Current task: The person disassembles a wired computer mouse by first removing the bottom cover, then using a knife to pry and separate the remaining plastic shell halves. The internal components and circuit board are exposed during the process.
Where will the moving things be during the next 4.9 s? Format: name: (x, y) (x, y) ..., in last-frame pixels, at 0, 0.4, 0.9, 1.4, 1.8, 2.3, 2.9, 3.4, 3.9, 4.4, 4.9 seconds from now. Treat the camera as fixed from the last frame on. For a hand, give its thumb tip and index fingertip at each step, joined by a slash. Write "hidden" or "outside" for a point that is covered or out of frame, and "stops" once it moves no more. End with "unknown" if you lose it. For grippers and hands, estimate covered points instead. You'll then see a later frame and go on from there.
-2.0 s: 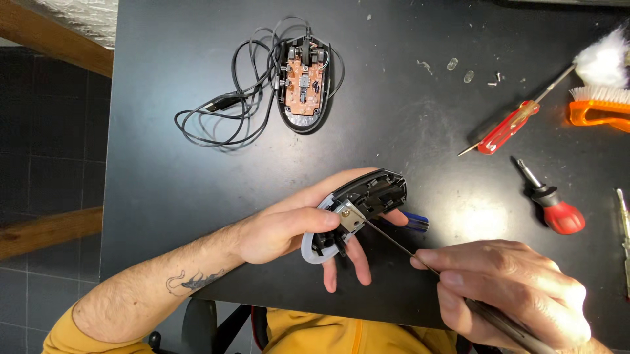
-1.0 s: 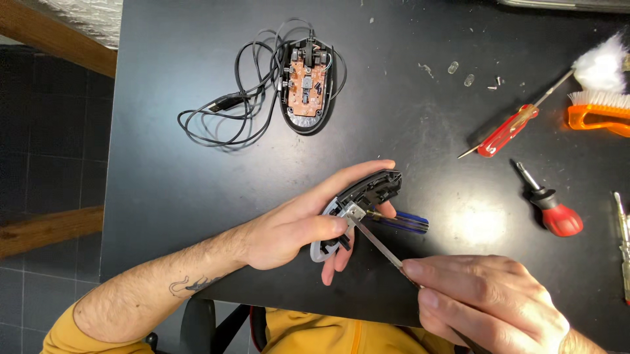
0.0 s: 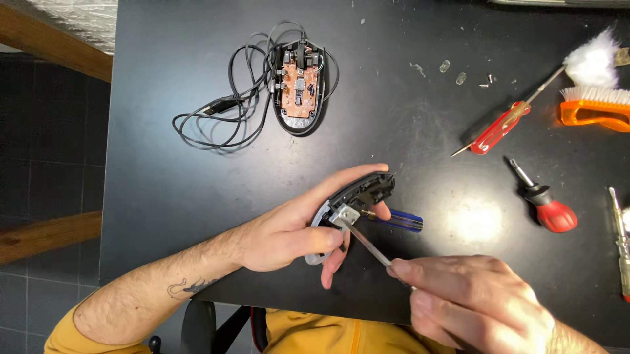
black mouse top shell: (350, 209) (340, 194) (339, 199) (340, 200) (342, 205) (344, 222) (345, 228) stops
serrated knife with wooden handle: (438, 313) (449, 313) (431, 313) (426, 308) (428, 310) (436, 314) (438, 315) (441, 316) (447, 316) (459, 313) (452, 317)
left hand: (339, 235)/(380, 171) (342, 231)/(363, 155) (330, 229)/(370, 168) (336, 227)/(373, 173) (335, 231)/(375, 181) (320, 244)/(383, 205) (323, 256)/(385, 212) stops
right hand: (416, 301)/(423, 301) (445, 319)/(430, 293) (441, 334)/(418, 314) (431, 322)/(413, 303) (437, 318)/(419, 306) (450, 336)/(429, 317) (448, 334)/(427, 320) (444, 330)/(430, 319) (448, 320)/(434, 318) (439, 311)/(435, 311) (448, 318)/(438, 317)

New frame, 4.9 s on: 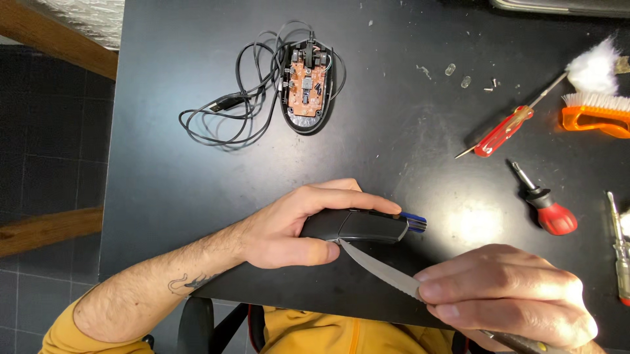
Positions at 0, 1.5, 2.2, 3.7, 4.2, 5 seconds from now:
black mouse top shell: (354, 226) (355, 232) (355, 228) (358, 198) (363, 195) (380, 224)
serrated knife with wooden handle: (458, 314) (489, 292) (482, 306) (461, 299) (474, 299) (454, 266)
left hand: (332, 250)/(394, 211) (335, 252)/(393, 219) (334, 247)/(393, 214) (332, 160)/(384, 188) (336, 201)/(381, 169) (352, 203)/(375, 194)
right hand: (454, 315)/(443, 314) (454, 289)/(450, 288) (444, 299)/(446, 299) (430, 293)/(423, 284) (448, 285)/(438, 282) (415, 237)/(426, 198)

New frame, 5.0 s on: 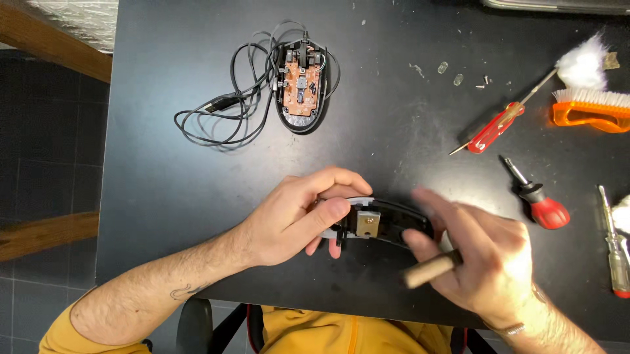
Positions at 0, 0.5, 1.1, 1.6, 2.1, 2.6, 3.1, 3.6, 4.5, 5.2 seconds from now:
black mouse top shell: (374, 220) (383, 223) (380, 222) (377, 227) (372, 234) (342, 177) (335, 184) (338, 192) (343, 202) (344, 201)
serrated knife with wooden handle: (448, 261) (449, 255) (442, 250) (435, 250) (454, 245) (539, 262) (489, 269) (477, 285) (503, 276) (503, 282)
left hand: (346, 200)/(370, 191) (360, 238)/(366, 202) (359, 234)/(369, 198) (357, 241)/(365, 202) (366, 265)/(396, 193) (345, 193)/(354, 156) (352, 201)/(357, 173) (354, 211)/(373, 174) (360, 217)/(373, 185) (358, 214)/(373, 196)
right hand: (409, 233)/(419, 195) (425, 227)/(464, 260) (417, 228)/(456, 260) (414, 239)/(430, 266) (420, 234)/(416, 259) outside/(512, 220) (487, 274)/(419, 239) (447, 254)/(440, 233) (441, 240)/(430, 223) (441, 241)/(437, 241)

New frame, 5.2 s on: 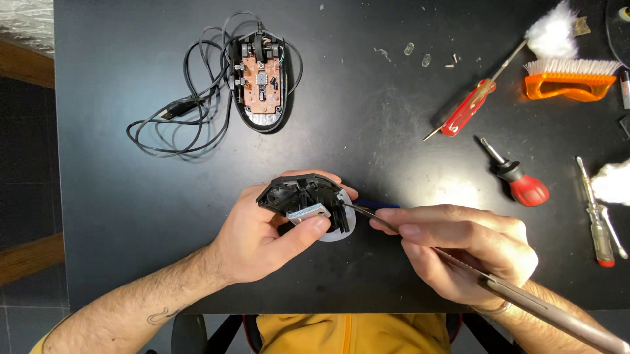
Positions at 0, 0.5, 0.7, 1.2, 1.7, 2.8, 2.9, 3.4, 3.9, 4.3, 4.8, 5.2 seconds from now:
serrated knife with wooden handle: (474, 274) (470, 274) (471, 271) (470, 269) (477, 268) (488, 243) (489, 243) (491, 246) (491, 248) (460, 274) (448, 289) (472, 276)
left hand: (324, 217)/(340, 195) (326, 219)/(341, 195) (330, 218)/(342, 194) (329, 215)/(341, 191) (324, 215)/(341, 197) (326, 223)/(344, 197) (326, 223)/(344, 197) (327, 223)/(345, 197) (327, 218)/(341, 191) (328, 215)/(337, 184) (329, 216)/(335, 181) (327, 220)/(331, 187)
right hand: (411, 237)/(408, 237) (407, 235)/(406, 238) (404, 232)/(406, 239) (401, 229)/(404, 239) (411, 229)/(409, 231) (422, 223)/(418, 223) (422, 223)/(419, 224) (421, 226)/(417, 224) (414, 220)/(410, 224) (396, 230)/(401, 241) (388, 243)/(390, 248) (407, 233)/(407, 241)

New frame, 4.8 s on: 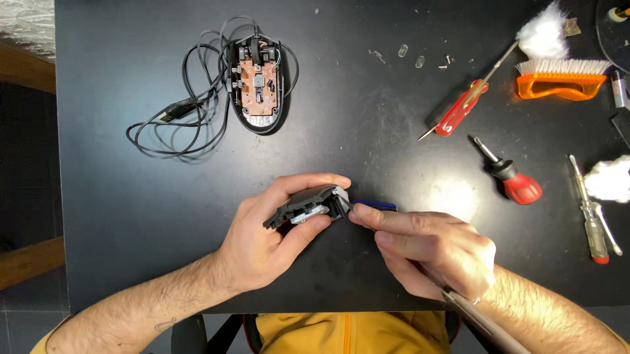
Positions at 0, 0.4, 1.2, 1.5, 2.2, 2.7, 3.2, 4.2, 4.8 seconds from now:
black mouse top shell: (308, 205) (308, 208) (308, 202) (308, 199) (302, 204) (281, 211) (301, 205) (313, 197) (325, 213)
serrated knife with wooden handle: (441, 285) (464, 272) (450, 280) (432, 282) (466, 264) (451, 285) (450, 287) (421, 282) (442, 293)
left hand: (325, 215)/(330, 181) (323, 219)/(327, 187) (323, 213)/(333, 183) (321, 213)/(340, 183) (320, 212)/(330, 190) (280, 180)/(311, 179) (305, 206)/(310, 176) (319, 228)/(307, 186) (325, 249)/(333, 151)
right hand: (382, 241)/(385, 246) (401, 231)/(401, 239) (389, 232)/(390, 241) (377, 230)/(376, 233) (399, 228)/(400, 230) (376, 256)/(389, 249) (382, 251)/(377, 244) (371, 223)/(368, 215) (383, 240)/(380, 225)

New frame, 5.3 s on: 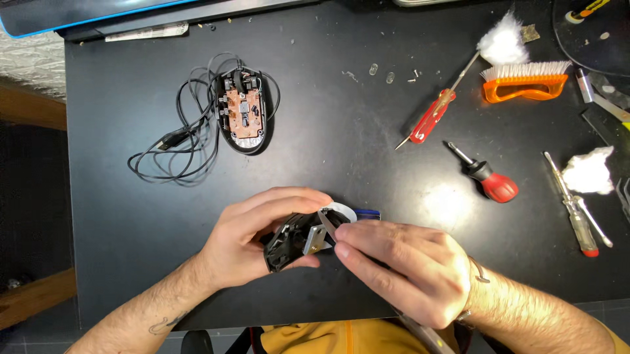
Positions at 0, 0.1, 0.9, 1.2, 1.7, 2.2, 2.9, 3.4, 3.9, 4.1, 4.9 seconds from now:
black mouse top shell: (307, 236) (308, 236) (306, 241) (306, 240) (306, 237) (307, 236) (307, 234) (305, 233) (299, 224) (299, 222) (304, 231)
serrated knife with wooden handle: (390, 303) (385, 304) (374, 305) (373, 305) (375, 302) (376, 301) (378, 301) (380, 298) (420, 291) (433, 285) (431, 285)
left hand: (319, 267)/(317, 205) (320, 269)/(317, 206) (320, 270)/(313, 210) (319, 270)/(313, 211) (317, 267)/(315, 205) (317, 266)/(315, 205) (316, 267)/(315, 204) (316, 271)/(316, 203) (308, 269)/(308, 194) (305, 270)/(309, 193) (320, 261)/(306, 201)
right hand: (366, 273)/(344, 250) (367, 277)/(344, 253) (354, 283)/(336, 261) (351, 282)/(335, 263) (372, 292)/(334, 260) (368, 287)/(335, 260) (369, 287)/(336, 259) (351, 269)/(337, 257) (366, 252)/(365, 241) (369, 238)/(370, 234) (366, 240)/(366, 235)

